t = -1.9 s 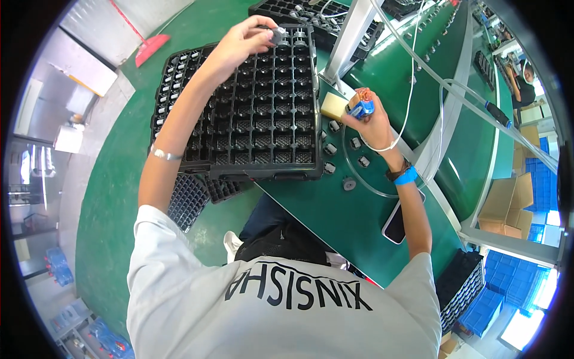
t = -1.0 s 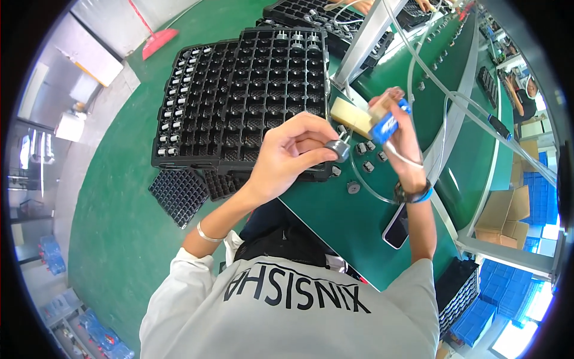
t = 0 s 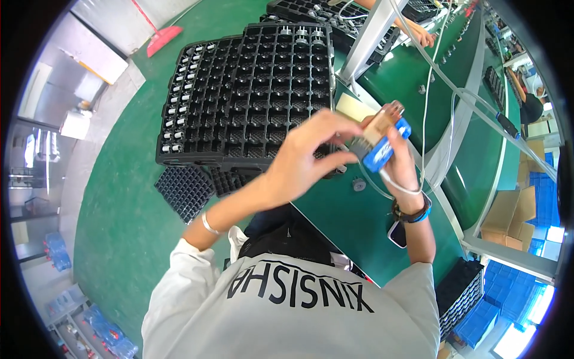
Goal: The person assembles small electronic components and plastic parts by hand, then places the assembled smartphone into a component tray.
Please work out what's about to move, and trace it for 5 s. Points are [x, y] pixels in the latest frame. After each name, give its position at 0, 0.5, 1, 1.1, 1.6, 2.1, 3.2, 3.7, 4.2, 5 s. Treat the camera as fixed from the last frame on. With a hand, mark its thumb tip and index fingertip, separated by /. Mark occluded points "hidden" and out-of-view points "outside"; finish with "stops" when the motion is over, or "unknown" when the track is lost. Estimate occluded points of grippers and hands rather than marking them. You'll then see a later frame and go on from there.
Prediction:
blue and amber handheld plug tester: [384, 136] [376, 108] [375, 107] [377, 105] [427, 89] [384, 144] [373, 108] [377, 107] [428, 91] [382, 147]
gray plug adapter: [360, 146] hidden hidden hidden hidden [425, 88] [425, 88] [425, 88] hidden hidden
gray plug adapter: [286, 32] [286, 29] [293, 21] [300, 28] [316, 155] [357, 165] hidden hidden hidden [422, 89]
gray plug adapter: [302, 41] [302, 41] [302, 41] [302, 41] [302, 41] [302, 41] [302, 38] [323, 42] [297, 130] [353, 170]
left hand: [349, 152]/[353, 129] [285, 34]/[288, 28] [288, 19]/[291, 16] [292, 24]/[299, 23] [311, 159]/[311, 137] [348, 175]/[355, 154] [300, 38]/[301, 33] [315, 38]/[321, 37] [292, 130]/[298, 117] [347, 178]/[352, 156]
right hand: [391, 125]/[368, 117] [365, 114]/[374, 101] [357, 118]/[373, 96] [364, 107]/[374, 94] [417, 89]/[427, 87] [393, 131]/[363, 128] [361, 125]/[377, 99] [362, 108]/[373, 95] [420, 89]/[428, 88] [389, 137]/[359, 132]

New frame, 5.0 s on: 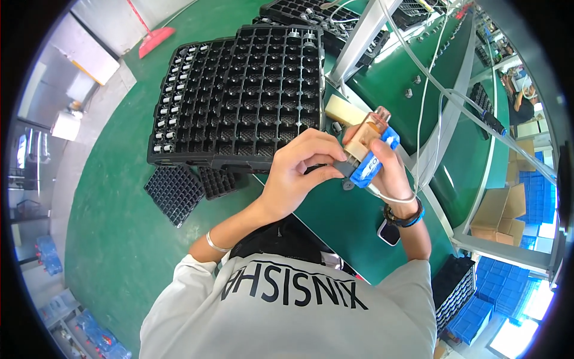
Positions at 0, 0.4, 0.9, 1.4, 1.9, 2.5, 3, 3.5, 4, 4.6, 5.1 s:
blue and amber handheld plug tester: [371, 146] [369, 111] [364, 109] [397, 104] [417, 95] [369, 151] [366, 159] [367, 169] [384, 114] [364, 111] [363, 109]
gray plug adapter: [294, 34] [296, 32] [298, 31] [309, 35] [304, 153] [335, 175] [337, 186] [343, 195] hidden hidden hidden
left hand: [337, 176]/[343, 155] [302, 46]/[305, 40] [294, 35]/[296, 31] [305, 36]/[307, 35] [315, 154]/[325, 142] [336, 181]/[343, 163] [337, 185]/[345, 171] [339, 200]/[346, 180] [319, 93]/[319, 77] [308, 49]/[309, 43] [313, 36]/[313, 32]
right hand: [378, 137]/[349, 132] [365, 116]/[370, 104] [348, 122]/[366, 100] [384, 100]/[390, 97] [409, 95]/[419, 88] [376, 141]/[350, 136] [370, 150]/[349, 148] [370, 162]/[352, 151] [377, 115]/[376, 108] [348, 124]/[365, 100] [353, 115]/[361, 107]

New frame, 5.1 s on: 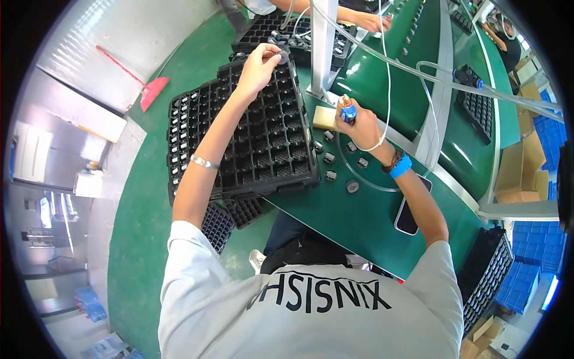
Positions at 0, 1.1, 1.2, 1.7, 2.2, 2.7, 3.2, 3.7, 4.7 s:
blue and amber handheld plug tester: [347, 109] [377, 81] [362, 97] [357, 132] [350, 110] [347, 110] [348, 113] [397, 73] [362, 116]
gray plug adapter: [283, 57] [312, 150] [320, 145] [337, 158] hidden hidden hidden hidden hidden
gray plug adapter: [276, 57] [276, 57] [276, 57] [276, 57] [277, 58] [278, 55] [287, 80] [308, 171] [340, 133]
left hand: [279, 59]/[278, 54] [310, 157]/[308, 137] [315, 154]/[313, 135] [334, 164]/[331, 145] [276, 65]/[277, 58] [277, 60]/[274, 56] [281, 75]/[286, 73] [300, 173]/[304, 160] [335, 155]/[320, 128]
right hand: [340, 118]/[345, 108] [374, 81]/[373, 77] [364, 90]/[352, 90] [356, 128]/[337, 125] [344, 117]/[349, 106] [339, 120]/[344, 107] [338, 122]/[346, 109] [389, 77]/[394, 71] [358, 116]/[346, 117]

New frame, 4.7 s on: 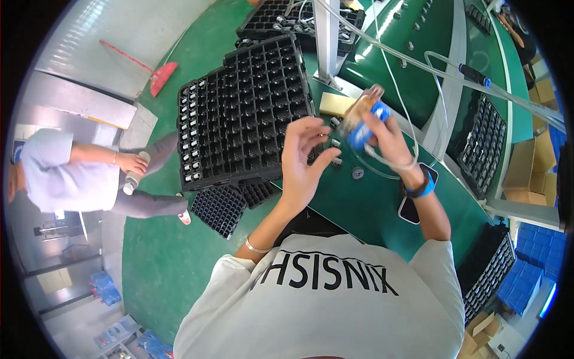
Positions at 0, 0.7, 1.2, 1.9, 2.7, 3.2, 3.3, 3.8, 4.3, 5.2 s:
blue and amber handheld plug tester: [366, 118] [355, 99] [354, 104] stops
mostly empty black plastic tray: [269, 105] [269, 105] [269, 105] [269, 105] [269, 105] [269, 105] [269, 105] [269, 105] [270, 107] [183, 147]
black tray filled with plugs: [480, 145] [480, 145] [480, 145] [485, 148] [488, 238] [496, 298] [490, 291] [476, 283] [466, 274] [466, 274]
left hand: [338, 156]/[323, 130] [320, 147]/[308, 126] [311, 148]/[305, 131] [420, 166]/[423, 163] [474, 173]/[473, 145] [507, 266]/[519, 232] [500, 265]/[512, 235] [453, 235]/[463, 219] [228, 136]/[228, 138] [151, 175]/[143, 169]
right hand: [364, 115]/[352, 112] [372, 88]/[368, 85] [451, 130]/[453, 133] [490, 173]/[485, 173] [489, 261]/[489, 250] [488, 334]/[491, 323] [484, 329]/[485, 321] [479, 313]/[480, 310] [390, 305]/[401, 287] [380, 315]/[443, 306]

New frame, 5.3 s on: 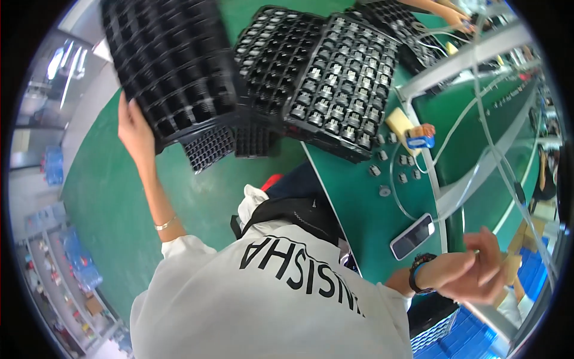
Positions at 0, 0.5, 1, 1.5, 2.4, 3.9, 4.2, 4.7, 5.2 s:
blue and amber handheld plug tester: [421, 136] [421, 136] [421, 136] [421, 136] [419, 136] [421, 150] [421, 150] [425, 151] [424, 136]
mostly empty black plastic tray: [170, 63] [210, 134] [258, 138] stops
left hand: [133, 102]/[124, 93] [191, 151]/[185, 145] [182, 112]/[165, 113] [280, 142]/[285, 135] [262, 180]/[261, 179] [250, 171]/[251, 172] [242, 179]/[245, 180] [262, 165]/[263, 165] [286, 173]/[286, 168]
right hand: [476, 262]/[494, 248] [431, 203]/[445, 192] [447, 200]/[445, 198] [423, 149]/[438, 126] [418, 136]/[438, 115] [443, 148]/[466, 129] [441, 148]/[452, 122] [411, 151]/[424, 140] [409, 133]/[417, 130]

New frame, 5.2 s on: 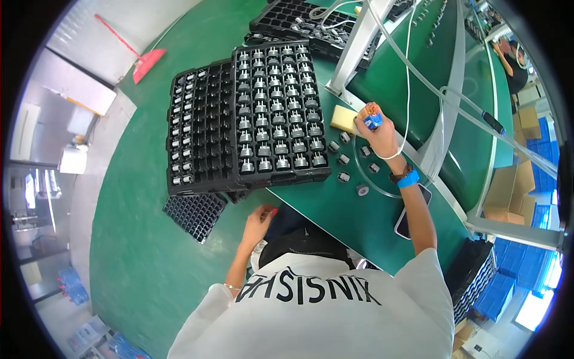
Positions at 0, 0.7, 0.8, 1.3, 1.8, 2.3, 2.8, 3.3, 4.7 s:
blue and amber handheld plug tester: [372, 117] [374, 116] [373, 117] [368, 116] [409, 139] [394, 137] [409, 138] [398, 155] [370, 118]
gray plug adapter: [300, 162] [300, 162] [300, 159] [300, 158] [309, 180] [336, 187] [364, 171] [380, 178] hidden
left hand: [271, 214]/[270, 208] [292, 165]/[293, 158] [297, 164]/[298, 157] [293, 162]/[295, 153] [304, 178]/[311, 170] [334, 189]/[336, 177] [362, 177]/[362, 159] [377, 184]/[381, 168] [279, 167]/[284, 156]
right hand: [358, 121]/[365, 113] [361, 120]/[367, 108] [360, 120]/[366, 109] [355, 121]/[365, 111] [400, 138]/[402, 132] [384, 144]/[388, 130] [405, 134]/[395, 125] [401, 145]/[377, 142] [358, 132]/[367, 108]

